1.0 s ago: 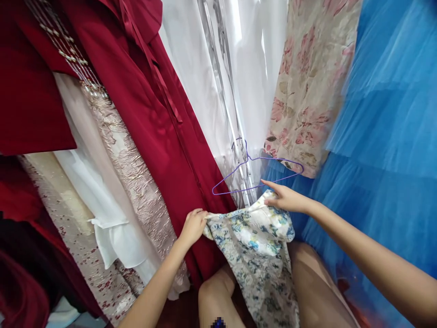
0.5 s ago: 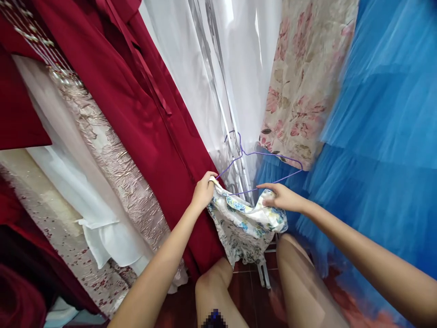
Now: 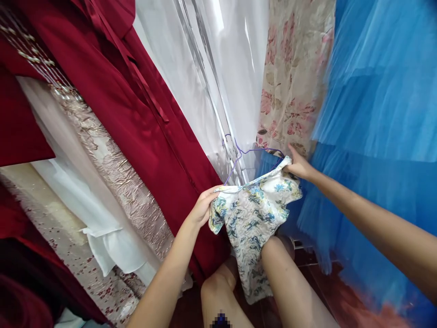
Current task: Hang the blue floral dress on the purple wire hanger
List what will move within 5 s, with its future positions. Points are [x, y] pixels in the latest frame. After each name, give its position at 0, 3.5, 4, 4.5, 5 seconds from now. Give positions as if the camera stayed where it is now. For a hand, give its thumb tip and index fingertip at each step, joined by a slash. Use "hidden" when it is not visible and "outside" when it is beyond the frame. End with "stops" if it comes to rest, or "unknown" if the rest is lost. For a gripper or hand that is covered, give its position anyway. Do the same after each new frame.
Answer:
blue floral dress: [251, 223] hidden hidden [236, 231] [238, 229]
purple wire hanger: [249, 166] hidden hidden [228, 177] [228, 177]

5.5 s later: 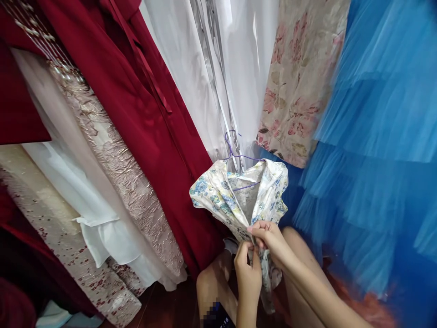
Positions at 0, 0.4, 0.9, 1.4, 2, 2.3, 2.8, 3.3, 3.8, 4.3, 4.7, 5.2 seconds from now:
blue floral dress: [242, 217] [240, 212] [243, 217] [244, 218] [252, 225] [262, 250] [276, 262] [274, 219] [253, 224] [261, 242] [253, 220] [241, 205]
purple wire hanger: [238, 169] [238, 169] [238, 169] [238, 169] [238, 169] [238, 169] [238, 169] [238, 169] [232, 166] [226, 162] [231, 167] [228, 164]
left hand: [256, 249]/[258, 250] [257, 258]/[266, 258] [235, 175]/[238, 171] [197, 161]/[201, 165] [227, 198]/[228, 201] [256, 205]/[258, 211] [260, 256]/[260, 245] [255, 212]/[260, 210] [230, 202]/[233, 195] [262, 218]/[264, 216] [209, 209]/[210, 213] [193, 174]/[195, 172]
right hand: [247, 226]/[255, 236] [236, 167]/[245, 173] [237, 174]/[244, 179] [238, 204]/[245, 208] [266, 221]/[274, 227] [257, 249]/[253, 234] [274, 211]/[277, 221] [265, 151]/[266, 158] [252, 168]/[250, 173] [236, 163]/[244, 169] [248, 165]/[254, 171] [242, 168]/[257, 170]

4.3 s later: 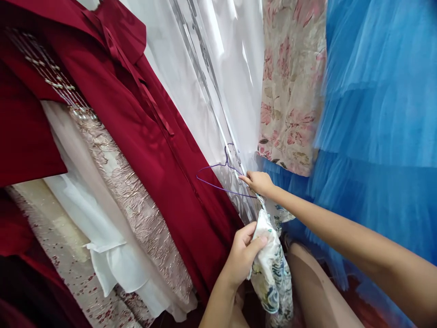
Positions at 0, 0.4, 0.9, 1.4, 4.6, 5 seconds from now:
blue floral dress: [272, 264] [261, 238] [248, 222] [250, 223] hidden [251, 246]
purple wire hanger: [227, 179] [232, 185] [232, 179] [236, 175] [241, 187] [241, 187]
left hand: [269, 238]/[271, 235] [215, 227]/[217, 232] [198, 191]/[200, 189] [212, 174]/[210, 170] unknown
right hand: [239, 177]/[248, 182] [251, 179]/[258, 184] [245, 183]/[260, 184] [253, 179]/[265, 185] unknown

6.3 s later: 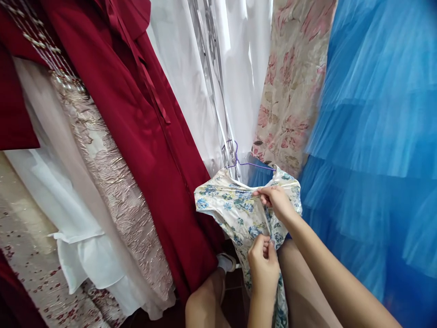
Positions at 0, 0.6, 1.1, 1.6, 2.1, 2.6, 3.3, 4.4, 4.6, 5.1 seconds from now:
blue floral dress: [249, 219] [245, 224] [248, 224] [247, 223] [245, 225] [244, 223] [251, 220] [260, 221] [263, 220] [272, 246]
left hand: [270, 242]/[274, 244] [270, 259]/[272, 265] [281, 269]/[282, 275] [271, 269]/[273, 276] [269, 272]/[271, 278] [261, 271]/[264, 271] [242, 184]/[245, 181] [216, 218]/[216, 217] [225, 213]/[226, 214] [264, 224]/[270, 231]
right hand: [257, 188]/[255, 196] [271, 182]/[276, 181] [244, 193]/[244, 191] [252, 224]/[257, 228] [253, 221]/[255, 228] [240, 179]/[241, 183] [247, 187]/[251, 193] [271, 221]/[274, 229] [279, 224]/[282, 232] [271, 254]/[264, 238]

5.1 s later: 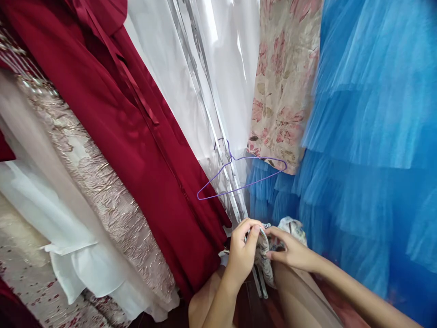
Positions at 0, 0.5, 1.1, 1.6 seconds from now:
blue floral dress: [270, 248] [278, 276] [249, 253] [240, 226]
left hand: [259, 227]/[266, 233] [252, 270]/[260, 267] [195, 229]/[193, 232] [210, 183]/[210, 183]
right hand: [270, 255]/[263, 239] [273, 252]/[267, 245] [268, 198]/[256, 186] [263, 201]/[248, 191]

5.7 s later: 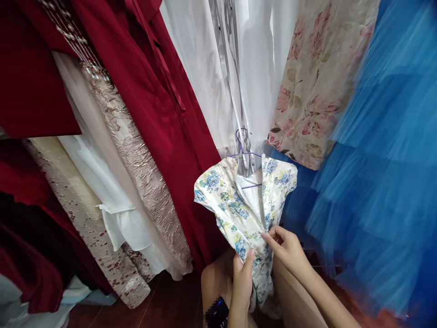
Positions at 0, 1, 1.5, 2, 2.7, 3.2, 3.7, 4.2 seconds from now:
blue floral dress: [247, 217] [250, 208] [252, 213] [250, 203] [262, 217] [267, 250] [275, 213] [259, 213]
purple wire hanger: [247, 168] [247, 168] [247, 168] [247, 168] [247, 168] [247, 168] [247, 168] [239, 158]
left hand: [254, 249]/[250, 239] [261, 250]/[268, 251] [242, 193]/[244, 183] [207, 158]/[210, 160] [238, 195]/[239, 196] [259, 218]/[265, 217] [248, 206]/[251, 209] [218, 206]/[220, 209]

